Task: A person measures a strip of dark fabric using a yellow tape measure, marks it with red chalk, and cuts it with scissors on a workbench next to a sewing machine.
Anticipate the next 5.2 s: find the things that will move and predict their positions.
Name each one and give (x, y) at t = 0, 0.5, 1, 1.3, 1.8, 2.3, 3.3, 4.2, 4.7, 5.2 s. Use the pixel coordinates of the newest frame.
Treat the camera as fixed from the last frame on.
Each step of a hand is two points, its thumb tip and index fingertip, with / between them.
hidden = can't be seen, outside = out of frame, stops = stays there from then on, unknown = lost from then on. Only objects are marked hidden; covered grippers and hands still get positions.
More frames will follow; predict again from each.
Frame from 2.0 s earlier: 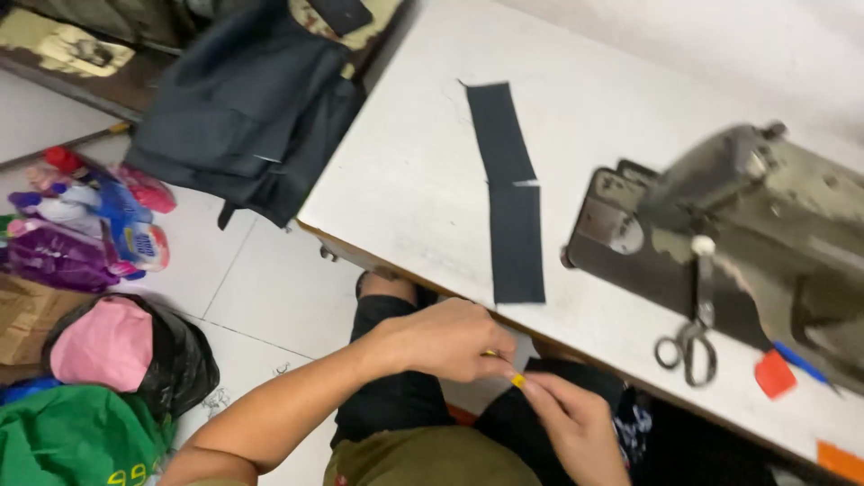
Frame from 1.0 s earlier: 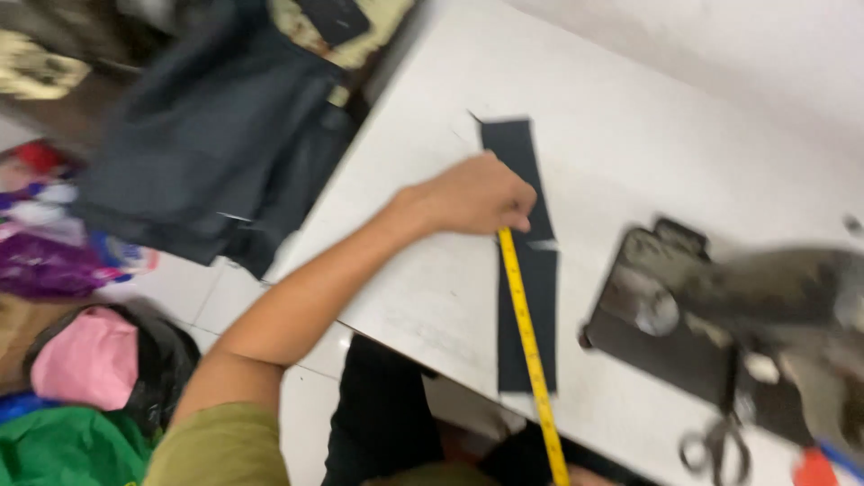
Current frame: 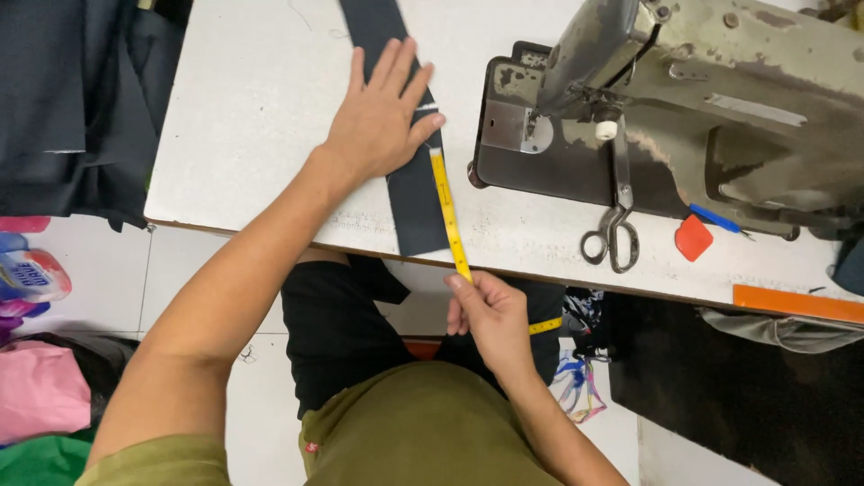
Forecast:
short dark fabric strip: (405, 115) (414, 109) (409, 109) (409, 109) (408, 125) (410, 91) (397, 94) stops
yellow tape measure: (459, 257) (457, 259) (462, 256) (465, 244) (446, 254) (428, 256) (427, 246) (424, 238) (423, 234) (421, 241)
red tailor's chalk: (693, 238) (693, 238) (693, 238) (693, 238) (693, 238) (693, 238) (542, 250) (482, 192) (424, 96) (443, 122)
left hand: (446, 113)/(429, 60) (418, 140)/(421, 136) (317, 147)/(311, 169) (251, 232)/(260, 199) (446, 207)/(437, 176) (431, 190)/(425, 144) (429, 197)/(420, 142) (429, 190)/(416, 136) stops
right hand: (453, 278)/(445, 292) (460, 279)/(446, 275) (466, 273)/(452, 268) (470, 261)/(454, 260) (453, 266)/(434, 270) (490, 325)/(489, 324) (529, 248)/(536, 245) (457, 196)/(459, 196) (429, 95)/(416, 90) (466, 123)/(462, 124)

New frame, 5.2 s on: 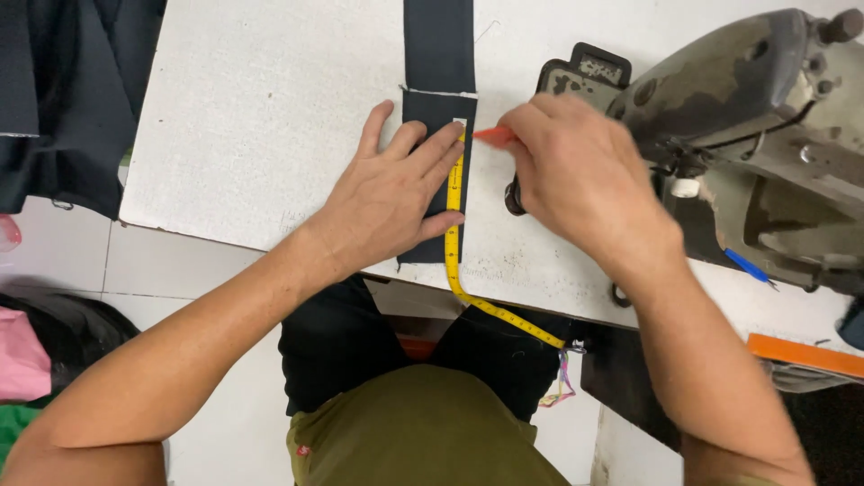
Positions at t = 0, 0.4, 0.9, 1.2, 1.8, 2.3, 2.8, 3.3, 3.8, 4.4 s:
short dark fabric strip: (440, 94) (443, 94) (442, 94) (442, 94) (440, 96) (442, 107) (443, 173) (437, 182) (433, 218) (430, 234)
yellow tape measure: (452, 270) (451, 272) (451, 274) (450, 273) (443, 273) (451, 277) (471, 288) (471, 248) (456, 258) (453, 262)
red tailor's chalk: (494, 135) (487, 227) (475, 229) (474, 228) (460, 233) (528, 228) (487, 194) (559, 176) (547, 212) (503, 229)
left hand: (465, 218)/(461, 140) (460, 259)/(461, 140) (456, 265)/(461, 137) (457, 264)/(460, 136) (454, 248)/(452, 150) (462, 255)/(458, 162) (424, 198)/(433, 175) (462, 136)/(466, 95) (458, 176)/(454, 138) (460, 192)/(457, 150)
right hand: (525, 145)/(518, 144) (487, 232)/(482, 221) (475, 231)/(465, 226) (474, 230)/(463, 228) (467, 233)/(456, 228) (530, 231)/(519, 219) (491, 191)/(477, 181) (561, 180)/(550, 166) (552, 213)/(529, 186) (495, 236)/(489, 222)

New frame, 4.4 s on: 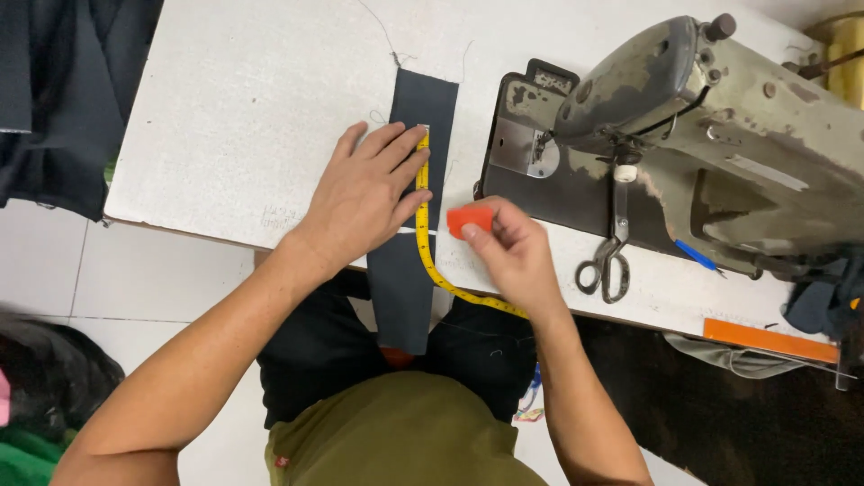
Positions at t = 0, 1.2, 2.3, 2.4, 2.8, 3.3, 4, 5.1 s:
yellow tape measure: (427, 257) (441, 234) (429, 240) (427, 240) (425, 238) (427, 249) (426, 254) (417, 251)
red tailor's chalk: (470, 220) (461, 252) (449, 98) (445, 100) (437, 99) (476, 192) (453, 263) (441, 212)
left hand: (431, 191)/(428, 154) (444, 204)/(446, 142) (435, 211)/(435, 139) (434, 211)/(433, 139) (435, 211)/(433, 138) (433, 213)/(434, 139) (434, 235)/(433, 141) (432, 241)/(431, 139)
right hand: (464, 229)/(458, 216) (464, 251)/(453, 250) (447, 105)/(441, 97) (443, 106)/(435, 98) (438, 104)/(423, 98) (469, 196)/(459, 191) (452, 263)/(444, 256) (432, 215)/(426, 211)

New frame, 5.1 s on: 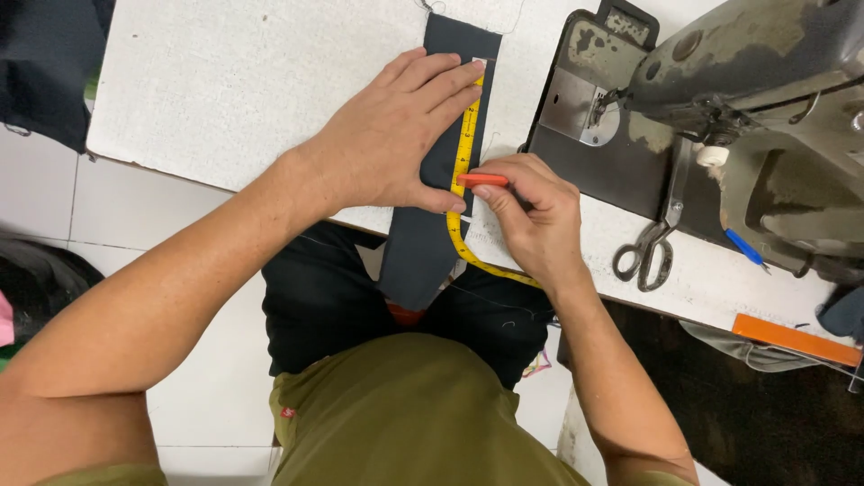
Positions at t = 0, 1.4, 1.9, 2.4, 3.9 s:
short dark fabric strip: (432, 213) (433, 207) (428, 194) (423, 185) (438, 195)
yellow tape measure: (455, 227) (456, 241) (463, 262) (476, 339) (476, 356)
red tailor's chalk: (482, 180) (709, 239) stops
metal scissors: (668, 219) (668, 219) (668, 219) (668, 219) (470, 203)
left hand: (466, 210)/(479, 88) (473, 212)/(486, 107) (464, 203)/(474, 160) (455, 211)/(449, 126) (439, 228)/(431, 214)
right hand: (474, 183)/(467, 178) (567, 303)/(568, 285) (533, 366)/(529, 346) (505, 359)/(494, 349) (476, 225)/(485, 202)

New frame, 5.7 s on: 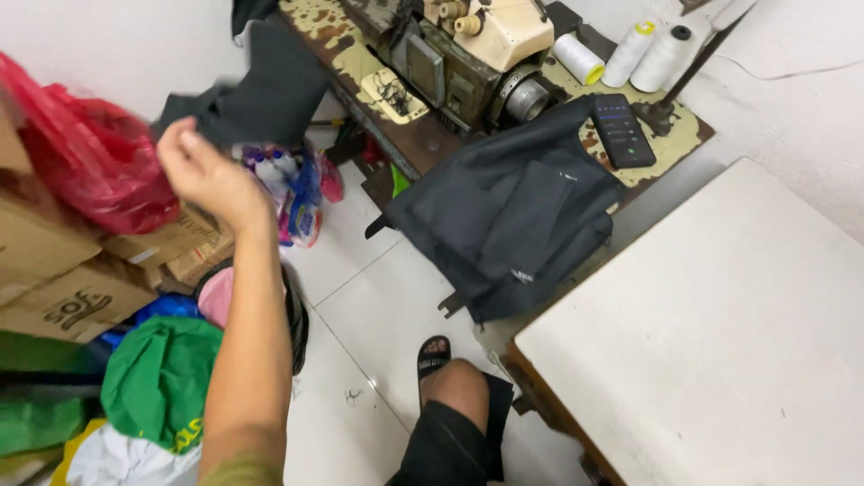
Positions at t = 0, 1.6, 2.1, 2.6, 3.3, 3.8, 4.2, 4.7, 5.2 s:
long dark fabric piece: (263, 92) (754, 436) outside (601, 341) (784, 462) (779, 429) (778, 425) (774, 430) (788, 472)
left hand: (189, 132)/(199, 122) (783, 304)/(806, 284) (726, 316)/(723, 318) (456, 175)/(469, 179) (831, 400)/(840, 383) unknown

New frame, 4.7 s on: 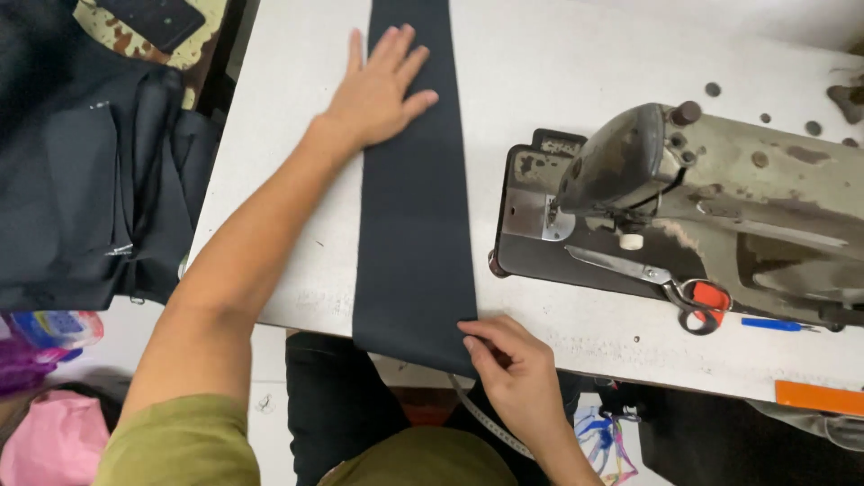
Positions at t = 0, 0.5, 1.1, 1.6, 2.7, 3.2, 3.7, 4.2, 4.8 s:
metal scissors: (659, 277) (659, 277) (674, 246) (687, 260) (697, 286) (697, 286) (697, 286) (697, 286) (707, 288)
long dark fabric piece: (413, 182) (425, 209) (484, 197) (521, 202) (507, 221) (507, 228) (497, 215) (431, 213) (412, 190)
left hand: (434, 102)/(419, 53) (475, 177)/(461, 120) (549, 285)/(537, 211) (573, 309)/(565, 235) (484, 333)/(477, 293) (476, 344)/(468, 308) (536, 294)/(520, 253) (404, 345)/(403, 330) (450, 243)/(444, 194)
right hand: (470, 342)/(457, 329) (486, 342)/(476, 329) (676, 260)/(680, 241) (663, 297)/(667, 274) (574, 232)/(575, 233) (540, 354)/(539, 331) (515, 369)/(507, 353) (458, 279)/(442, 251) (703, 326)/(699, 299)

